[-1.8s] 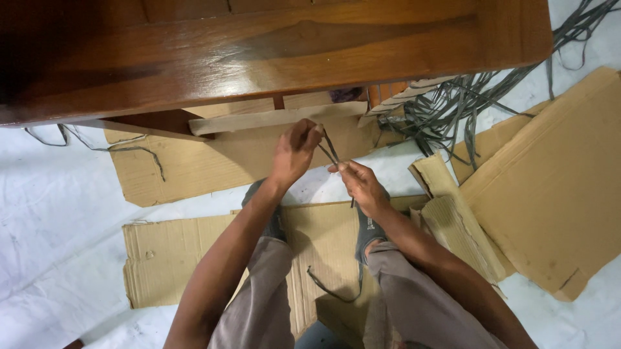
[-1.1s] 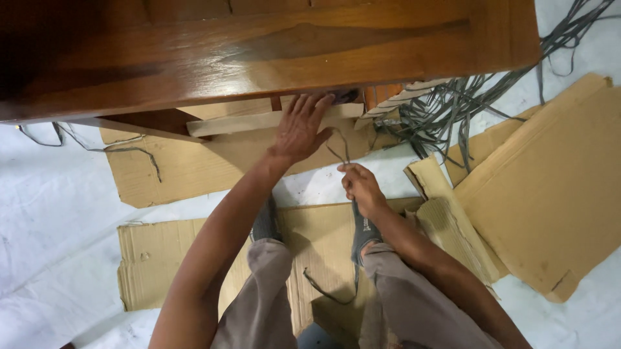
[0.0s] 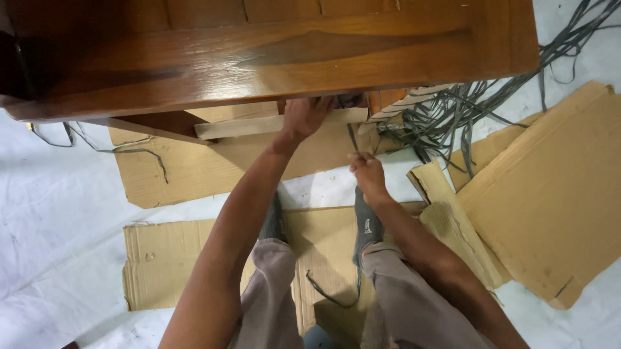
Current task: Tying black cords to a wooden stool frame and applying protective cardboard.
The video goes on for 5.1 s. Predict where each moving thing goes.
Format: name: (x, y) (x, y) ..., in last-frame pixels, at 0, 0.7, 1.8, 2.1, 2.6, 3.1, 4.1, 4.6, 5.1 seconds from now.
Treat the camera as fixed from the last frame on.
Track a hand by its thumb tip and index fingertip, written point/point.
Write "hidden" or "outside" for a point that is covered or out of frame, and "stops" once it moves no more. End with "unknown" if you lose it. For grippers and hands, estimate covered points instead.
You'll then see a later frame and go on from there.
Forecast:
short black cord: (353, 140) (347, 115) (343, 108) (346, 108) (345, 113) (348, 117) (348, 128) (355, 122) (351, 123)
left hand: (335, 93)/(327, 100) (339, 107)/(333, 117) (341, 118)/(337, 119) (342, 112)/(334, 117) (341, 109)/(334, 112) (343, 111)/(340, 110) (351, 115)/(354, 111) (353, 120)/(354, 116) (347, 117)/(350, 117)
right hand: (353, 156)/(349, 159) (355, 117)/(347, 111) (345, 86)/(339, 87) (359, 113)/(362, 108) (335, 127)/(337, 120) (352, 126)/(350, 130) (343, 145)/(341, 139) (357, 126)/(356, 126) (353, 130)/(354, 128)

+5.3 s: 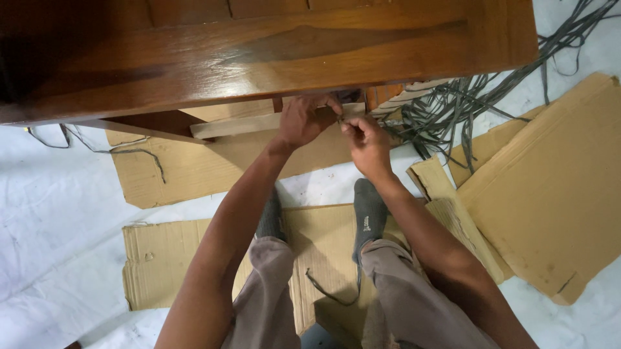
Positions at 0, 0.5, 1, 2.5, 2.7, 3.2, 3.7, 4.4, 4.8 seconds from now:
left hand: (336, 113)/(341, 110) (338, 118)/(339, 114) (330, 101)/(324, 108) (327, 115)/(334, 109) stops
right hand: (342, 126)/(343, 127) (347, 116)/(346, 121) (351, 123)/(352, 125) (334, 115)/(334, 116) (336, 117)/(336, 118) (338, 111)/(340, 112) (338, 121)/(337, 115) stops

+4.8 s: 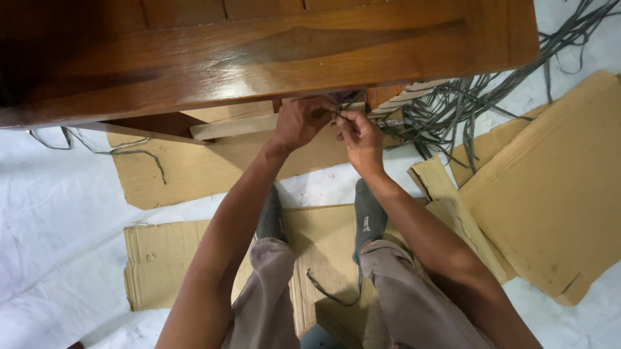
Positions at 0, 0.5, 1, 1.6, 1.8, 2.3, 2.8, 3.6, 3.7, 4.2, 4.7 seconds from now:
short black cord: hidden hidden hidden hidden hidden (414, 107) (420, 102) (353, 178) (342, 181) (327, 173) (307, 167)
left hand: (333, 114)/(335, 109) (331, 112)/(332, 109) (332, 112)/(330, 107) (336, 129)/(340, 95) (338, 137)/(336, 100) (345, 197)/(348, 178) (350, 193)/(355, 173) (349, 181)/(350, 175) (344, 177)/(344, 177) (333, 177)/(332, 182) (284, 131)/(272, 98)
right hand: (339, 121)/(339, 116) (348, 133)/(347, 133) (344, 148)/(346, 150) (371, 157)/(371, 153) (400, 143)/(399, 141) (413, 119)/(416, 108) (423, 114)/(423, 108) (354, 180)/(354, 179) (341, 195)/(341, 194) (332, 186)/(330, 177) (303, 158)/(304, 153)

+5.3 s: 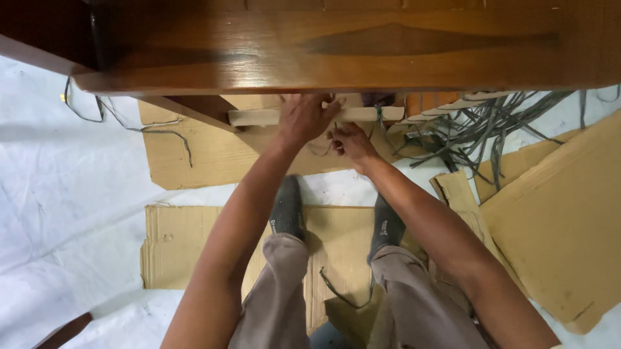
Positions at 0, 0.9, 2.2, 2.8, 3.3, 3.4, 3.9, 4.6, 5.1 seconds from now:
short black cord: (331, 142) (330, 132) (333, 138) (342, 108) (340, 109) (339, 114) (338, 115) (338, 125) (341, 122)
left hand: (339, 101)/(328, 103) (331, 100)/(329, 95) (331, 108)/(331, 107) (333, 116)/(333, 112) (336, 111)/(334, 108) (333, 109)/(333, 106) (333, 110)/(332, 103) (338, 112)/(341, 111) (339, 106)/(343, 103)
right hand: (333, 130)/(332, 127) (335, 125)/(332, 129) (332, 167)/(331, 172) (350, 92)/(346, 106) (355, 104)/(350, 114) (344, 124)/(346, 130) (330, 124)/(331, 126) (339, 140)/(336, 140) (341, 142)/(340, 131)

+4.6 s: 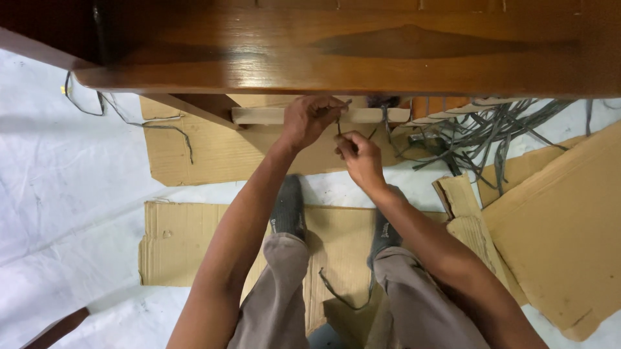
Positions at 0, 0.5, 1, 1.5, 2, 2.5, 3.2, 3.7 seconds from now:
left hand: (338, 112)/(342, 111) (340, 106)/(344, 103) (337, 108)/(343, 105) (338, 114)/(340, 113) (336, 116)/(339, 114) (337, 114)/(340, 111) (335, 114)/(339, 112) (325, 101)/(331, 100)
right hand: (340, 140)/(336, 140) (341, 142)/(340, 131) (333, 153)/(335, 153) (336, 130)/(336, 129) (349, 116)/(356, 113) (341, 120)/(343, 119) (344, 118)/(344, 119) (344, 135)/(346, 134)

